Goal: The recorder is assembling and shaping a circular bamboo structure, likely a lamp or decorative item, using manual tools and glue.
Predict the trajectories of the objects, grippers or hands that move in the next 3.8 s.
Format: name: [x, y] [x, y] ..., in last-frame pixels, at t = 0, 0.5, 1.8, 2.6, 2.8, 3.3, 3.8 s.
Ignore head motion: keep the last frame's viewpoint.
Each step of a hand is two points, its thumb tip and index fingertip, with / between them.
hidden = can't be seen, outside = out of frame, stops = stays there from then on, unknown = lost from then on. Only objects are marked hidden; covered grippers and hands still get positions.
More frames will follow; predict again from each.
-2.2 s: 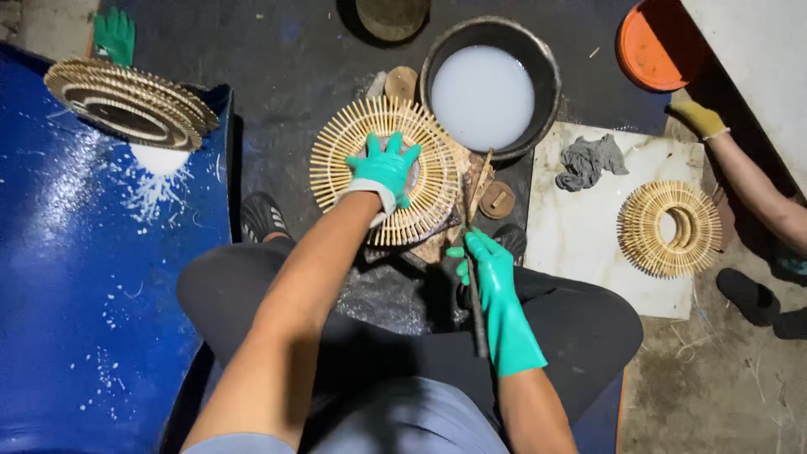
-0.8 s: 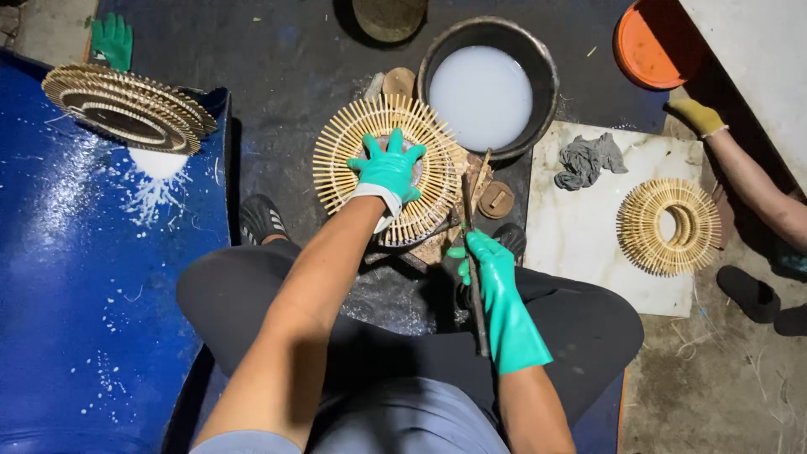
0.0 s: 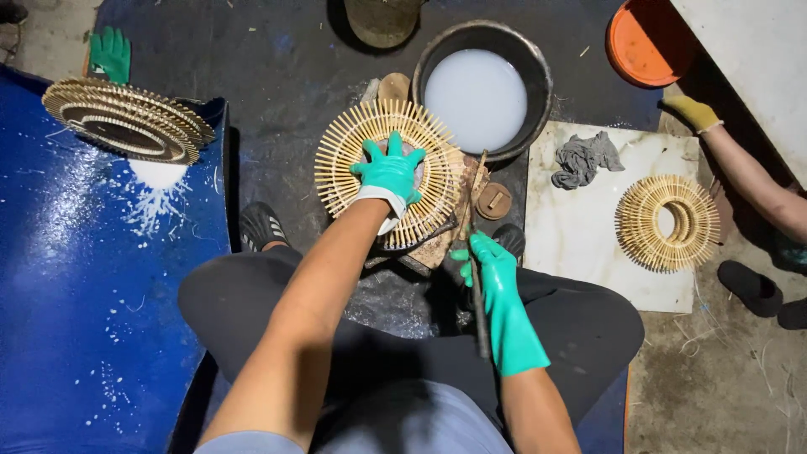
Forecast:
left hand: [416, 204]/[425, 155] [420, 195]/[417, 142] [413, 202]/[430, 153] [408, 210]/[432, 153] [411, 206]/[429, 149] [419, 199]/[421, 140] [418, 201]/[412, 133]

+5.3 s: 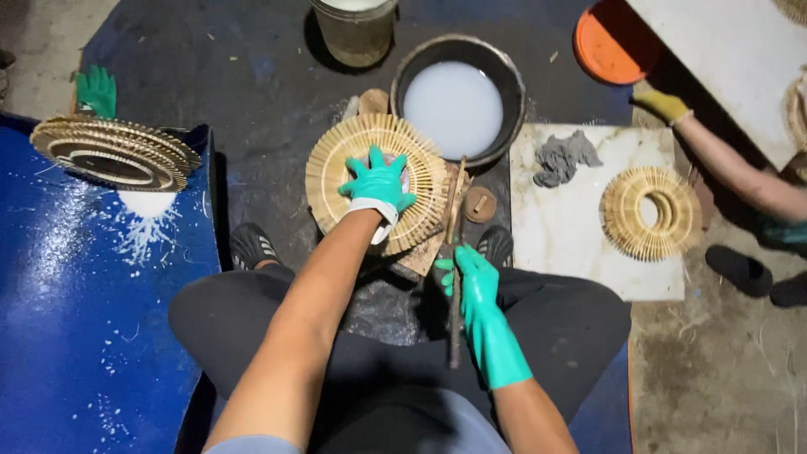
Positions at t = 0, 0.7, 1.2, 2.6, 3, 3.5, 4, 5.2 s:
long flat metal blade: [455, 285] [469, 288] [469, 283] [477, 286] [482, 281] [479, 286] [478, 278] [482, 280]
right hand: [459, 251]/[460, 243] [466, 247]/[461, 241] stops

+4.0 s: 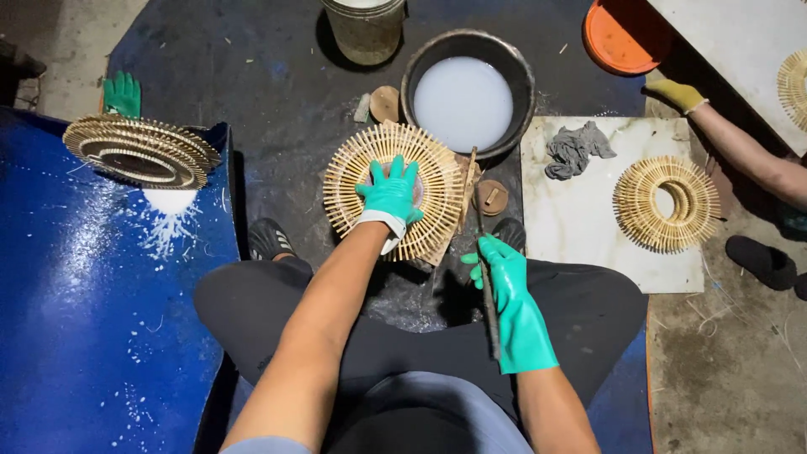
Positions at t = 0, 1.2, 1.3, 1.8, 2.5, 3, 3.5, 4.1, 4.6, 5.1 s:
left hand: [419, 219]/[416, 165] [423, 218]/[417, 172] [421, 217]/[418, 173] [412, 222]/[413, 170] [413, 220]/[415, 176] [403, 228]/[411, 170] [416, 210]/[397, 156] [405, 202]/[387, 157] [412, 195]/[377, 160] [403, 202]/[382, 154]

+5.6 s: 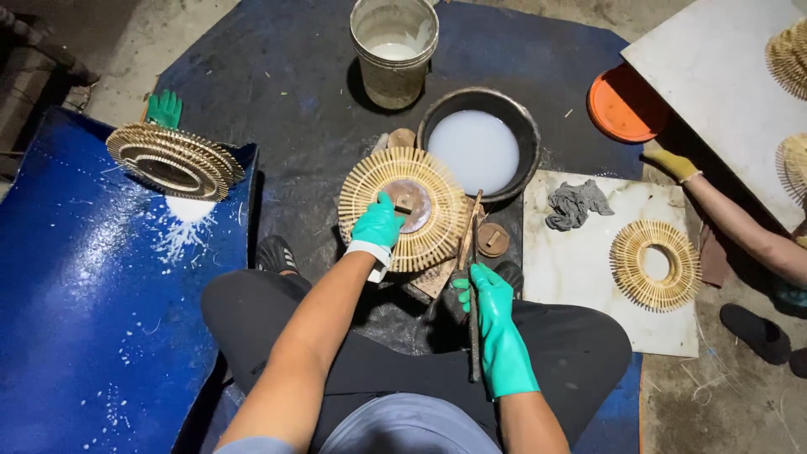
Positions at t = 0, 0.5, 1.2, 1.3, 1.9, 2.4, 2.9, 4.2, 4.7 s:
spoked bamboo ring: [403, 208] [406, 200] [418, 194] [416, 193] [399, 185] [473, 172] [585, 255] hidden hidden
spoked bamboo ring: [166, 166] [166, 166] [166, 166] [166, 166] [166, 166] hidden hidden [151, 150] [143, 136]
long flat metal blade: [474, 303] [479, 294] [433, 176] [447, 158] [470, 142] [550, 137] [567, 131] [511, 185] [507, 180]
left hand: [403, 222]/[379, 194] [370, 217]/[341, 190] [383, 222]/[379, 218] [383, 222]/[379, 216] [361, 227]/[360, 221] [415, 194]/[417, 186] [498, 241]/[503, 245] [211, 129]/[142, 153] [181, 115]/[126, 140]
right hand: [474, 268]/[471, 263] [476, 262]/[469, 260] [434, 160]/[442, 146] [433, 160]/[443, 145] [433, 155]/[437, 134] [540, 157]/[537, 152] [555, 161]/[558, 152] [509, 214]/[510, 199] unknown

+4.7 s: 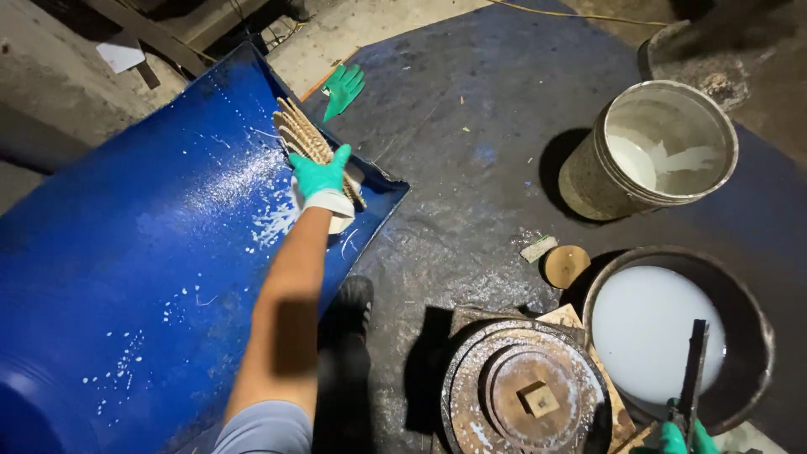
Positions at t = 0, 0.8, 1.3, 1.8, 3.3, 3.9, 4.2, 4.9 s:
spoked bamboo ring: [309, 154] [306, 177] [277, 183] [450, 226] [573, 383] [549, 347] [542, 337] [550, 339]
long flat metal blade: [683, 413] [689, 419] [695, 447] [680, 442] outside outside outside outside
left hand: [350, 152]/[293, 153] [272, 176]/[269, 176] [237, 196]/[237, 191] [387, 267]/[388, 252] outside outside outside outside

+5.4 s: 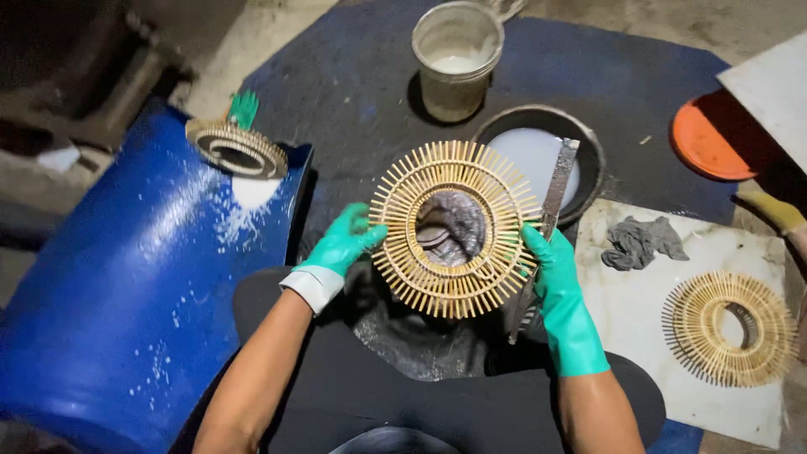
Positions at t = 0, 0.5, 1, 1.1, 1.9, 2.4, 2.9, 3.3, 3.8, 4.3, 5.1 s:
spoked bamboo ring: [454, 228] [419, 227] [452, 253] [444, 209] [456, 200] [455, 203] [429, 218] [454, 209] [435, 198] [448, 208] [438, 209]
long flat metal blade: [543, 237] [497, 227] [545, 291] [567, 300] [506, 399] [509, 389] [492, 362] [482, 368] [506, 402] [490, 368] [494, 382]
left hand: [382, 228]/[362, 205] [366, 237]/[360, 221] [391, 276]/[401, 261] [393, 253]/[394, 241] [406, 238]/[401, 218] [404, 234]/[402, 214] [382, 232]/[377, 214] [404, 263]/[392, 230] [388, 241]/[384, 220] stops
right hand: [528, 231]/[525, 218] [475, 219]/[476, 213] [562, 254]/[533, 260] [580, 289]/[566, 267] [482, 339]/[469, 304] [483, 339]/[468, 310] [490, 339]/[477, 305] [476, 338]/[456, 306] [482, 337]/[466, 307] [477, 339]/[463, 313] [474, 352]/[457, 329]

